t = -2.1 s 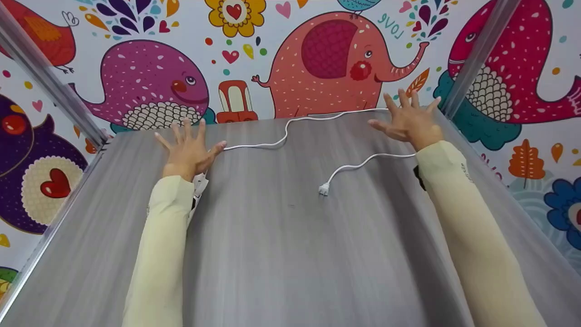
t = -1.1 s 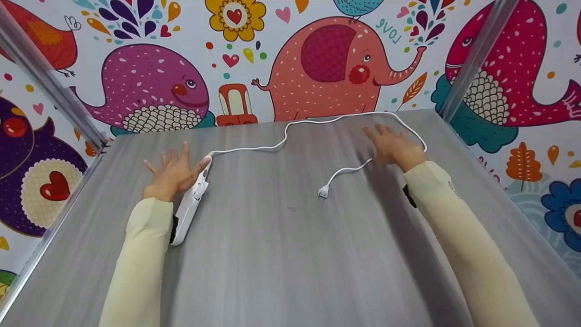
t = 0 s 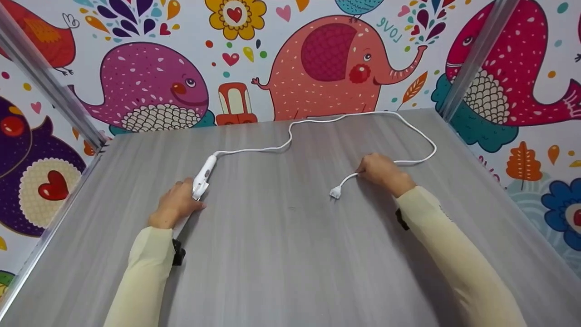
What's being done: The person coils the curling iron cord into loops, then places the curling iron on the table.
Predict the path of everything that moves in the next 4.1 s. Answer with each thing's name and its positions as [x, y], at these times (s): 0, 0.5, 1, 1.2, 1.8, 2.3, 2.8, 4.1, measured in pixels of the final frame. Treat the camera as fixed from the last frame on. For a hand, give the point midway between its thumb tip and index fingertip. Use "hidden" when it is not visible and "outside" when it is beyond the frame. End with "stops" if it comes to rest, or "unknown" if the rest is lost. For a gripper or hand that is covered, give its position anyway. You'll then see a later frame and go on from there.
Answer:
white curling iron with cord: [194, 197] [192, 197] [189, 198] [188, 198] [189, 196] [190, 196] [191, 197] [210, 168]
left hand: [199, 200] [197, 200] [196, 201] [196, 201] [192, 196] [195, 202] [190, 206] [212, 177]
right hand: [362, 180] [385, 173] [404, 173] [410, 172] [414, 166] [346, 168] [300, 192] [314, 146]

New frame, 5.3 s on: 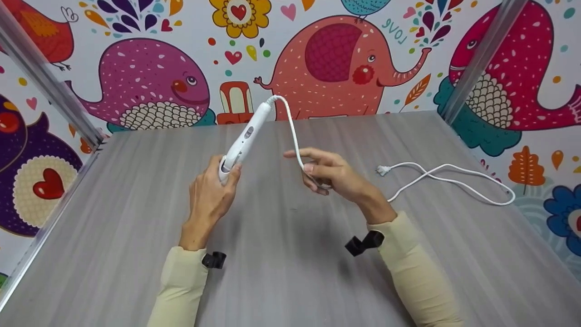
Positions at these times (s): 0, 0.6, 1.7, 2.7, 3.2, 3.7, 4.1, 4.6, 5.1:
white curling iron with cord: [231, 162] [243, 166] [268, 202] [256, 173] [263, 180] [267, 185] [266, 188] [266, 185] [259, 181]
left hand: [234, 168] [246, 175] [272, 212] [256, 182] [263, 187] [267, 193] [267, 198] [266, 194] [263, 191]
right hand: [297, 169] [297, 193] [309, 172] [309, 166] [312, 176] [315, 174] [316, 169] [309, 155] [296, 144]

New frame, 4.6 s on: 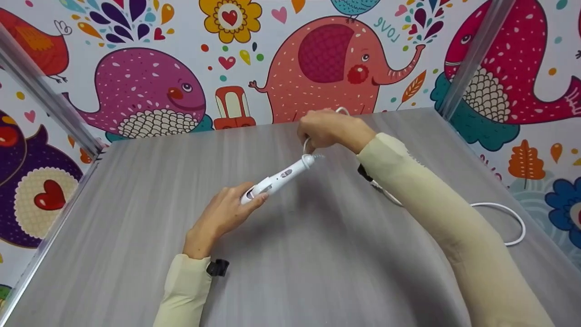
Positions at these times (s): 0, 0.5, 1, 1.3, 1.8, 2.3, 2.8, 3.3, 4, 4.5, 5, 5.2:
white curling iron with cord: [262, 189] [256, 185] [249, 175] [239, 169] [243, 171] [254, 175] [256, 178] [260, 187] [252, 188] [240, 176] [235, 170] [236, 171]
left hand: [263, 198] [260, 195] [250, 186] [240, 181] [245, 180] [258, 186] [260, 187] [265, 193] [255, 197] [238, 187] [236, 180] [239, 181]
right hand: [305, 157] [292, 147] [286, 140] [285, 144] [303, 164] [306, 163] [304, 144] [299, 143] [298, 157] [285, 154] [289, 164] [290, 168]

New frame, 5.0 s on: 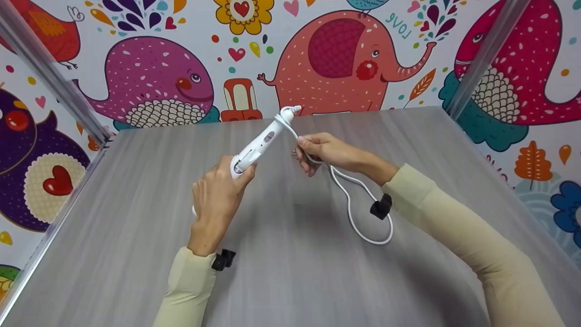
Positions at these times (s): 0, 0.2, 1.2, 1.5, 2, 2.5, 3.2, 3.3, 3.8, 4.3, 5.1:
white curling iron with cord: [243, 161] [245, 162] [272, 189] [272, 189] [268, 187] [261, 180] [248, 164] [245, 163] [246, 160] [255, 167] [265, 183]
left hand: [244, 171] [247, 172] [277, 201] [278, 204] [273, 198] [262, 192] [248, 176] [246, 173] [249, 168] [259, 176] [269, 193]
right hand: [297, 157] [298, 161] [324, 166] [317, 167] [307, 160] [300, 154] [308, 162] [306, 162] [297, 162] [298, 152] [307, 147]

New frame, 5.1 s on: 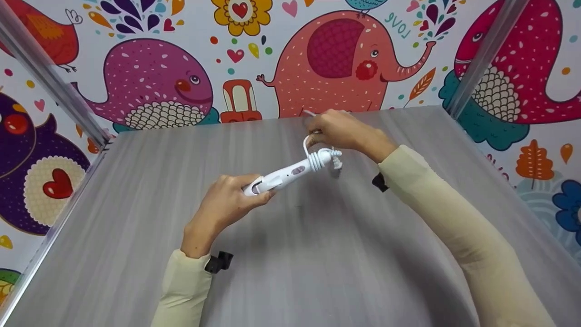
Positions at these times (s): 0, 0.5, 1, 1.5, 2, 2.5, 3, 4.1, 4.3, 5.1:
white curling iron with cord: [265, 184] [262, 184] [254, 179] [254, 178] [255, 178] [251, 174] [258, 178] [272, 184] stops
left hand: [269, 195] [268, 193] [258, 186] [255, 187] [253, 189] [250, 187] [257, 189] [266, 193] stops
right hand: [306, 148] [300, 145] [292, 153] [294, 160] [297, 169] [297, 177] [300, 180] [310, 155] stops

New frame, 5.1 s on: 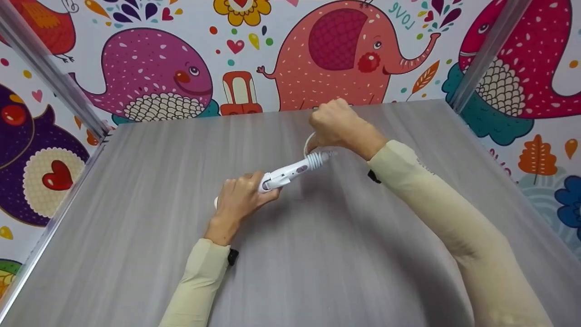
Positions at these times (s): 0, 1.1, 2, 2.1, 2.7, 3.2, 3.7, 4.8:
white curling iron with cord: [272, 181] [256, 171] [259, 168] [260, 169] [257, 167] [253, 165] [254, 165] [274, 180]
left hand: [267, 190] [253, 182] [255, 180] [256, 180] [254, 178] [255, 175] [254, 176] [273, 188]
right hand: [310, 145] [303, 164] [310, 172] [309, 170] [302, 156] [312, 152] [305, 162] [320, 156]

